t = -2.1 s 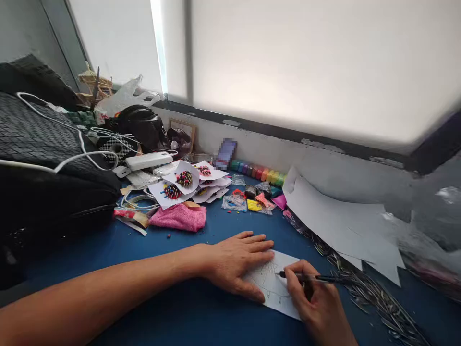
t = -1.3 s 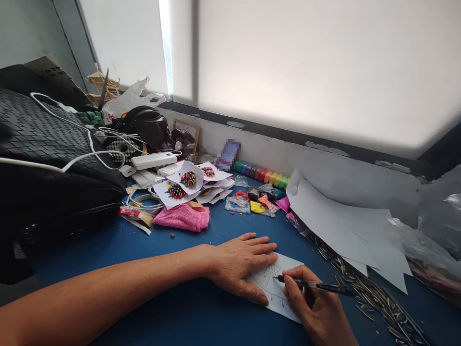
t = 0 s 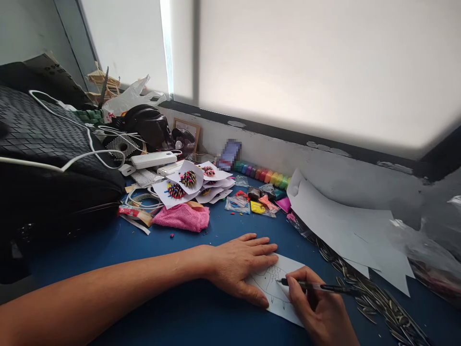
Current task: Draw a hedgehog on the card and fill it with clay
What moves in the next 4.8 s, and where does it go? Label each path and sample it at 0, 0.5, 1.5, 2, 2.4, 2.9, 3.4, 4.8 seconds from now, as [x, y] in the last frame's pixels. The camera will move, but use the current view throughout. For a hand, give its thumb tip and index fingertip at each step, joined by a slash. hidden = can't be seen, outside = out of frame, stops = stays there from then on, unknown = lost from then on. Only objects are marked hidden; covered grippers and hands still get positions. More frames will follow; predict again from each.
black pen: [319, 286] [321, 286] [327, 280] [325, 287] [323, 286] [324, 287] [325, 284] [337, 285]
right hand: [285, 276]/[287, 290] [289, 274]/[291, 291] [296, 270]/[297, 289] [294, 277]/[291, 280] [292, 277]/[289, 278] [294, 279]/[293, 284] [296, 275]/[293, 277] [303, 270]/[301, 287]

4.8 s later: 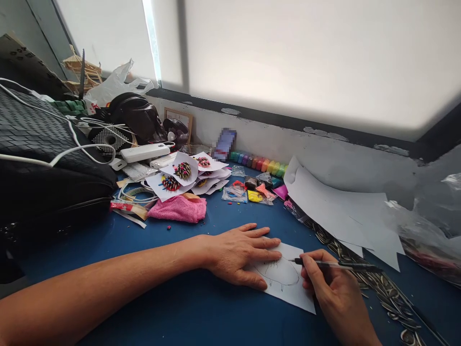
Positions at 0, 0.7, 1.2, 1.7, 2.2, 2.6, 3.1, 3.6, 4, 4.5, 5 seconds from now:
black pen: [333, 265] [329, 269] [325, 268] [325, 268] [324, 269] [323, 269] [324, 270] [323, 271] [323, 272] [330, 271] [328, 270]
right hand: [301, 254]/[299, 269] [298, 262]/[301, 281] [296, 261]/[294, 273] [296, 260]/[292, 268] [294, 262]/[292, 270] [292, 264]/[292, 272] [292, 263]/[292, 272] [292, 264]/[291, 274] [291, 264]/[289, 271] [297, 260]/[297, 273] [296, 261]/[296, 274]

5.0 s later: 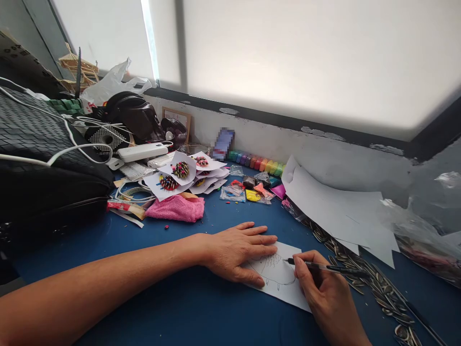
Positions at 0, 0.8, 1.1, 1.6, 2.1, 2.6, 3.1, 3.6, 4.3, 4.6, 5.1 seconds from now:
black pen: [324, 267] [321, 268] [322, 269] [331, 265] [347, 285] [343, 284] [346, 285] [350, 285] [330, 277] stops
right hand: [293, 258]/[293, 271] [290, 260]/[290, 271] [291, 262]/[292, 275] [300, 255]/[299, 271] [309, 273]/[310, 294] [307, 271]/[311, 295] [308, 271]/[312, 297] [310, 272]/[313, 295] [297, 267]/[295, 271] stops

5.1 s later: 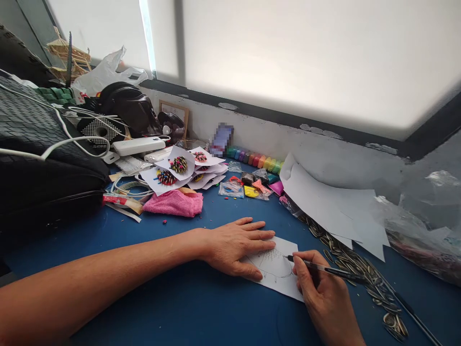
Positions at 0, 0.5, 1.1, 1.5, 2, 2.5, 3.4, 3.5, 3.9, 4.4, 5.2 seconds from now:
black pen: [325, 269] [328, 270] [326, 270] [330, 272] [328, 272] [327, 273] [329, 274] [331, 272] [328, 272] [333, 273] [330, 275]
right hand: [295, 260]/[292, 263] [296, 258]/[294, 263] [295, 258]/[294, 267] [299, 259]/[297, 270] [297, 260]/[296, 269] [294, 262]/[293, 270] [295, 262]/[293, 270] [298, 261]/[295, 270] [296, 262]/[295, 271] [300, 261]/[298, 275] [299, 266]/[298, 276]

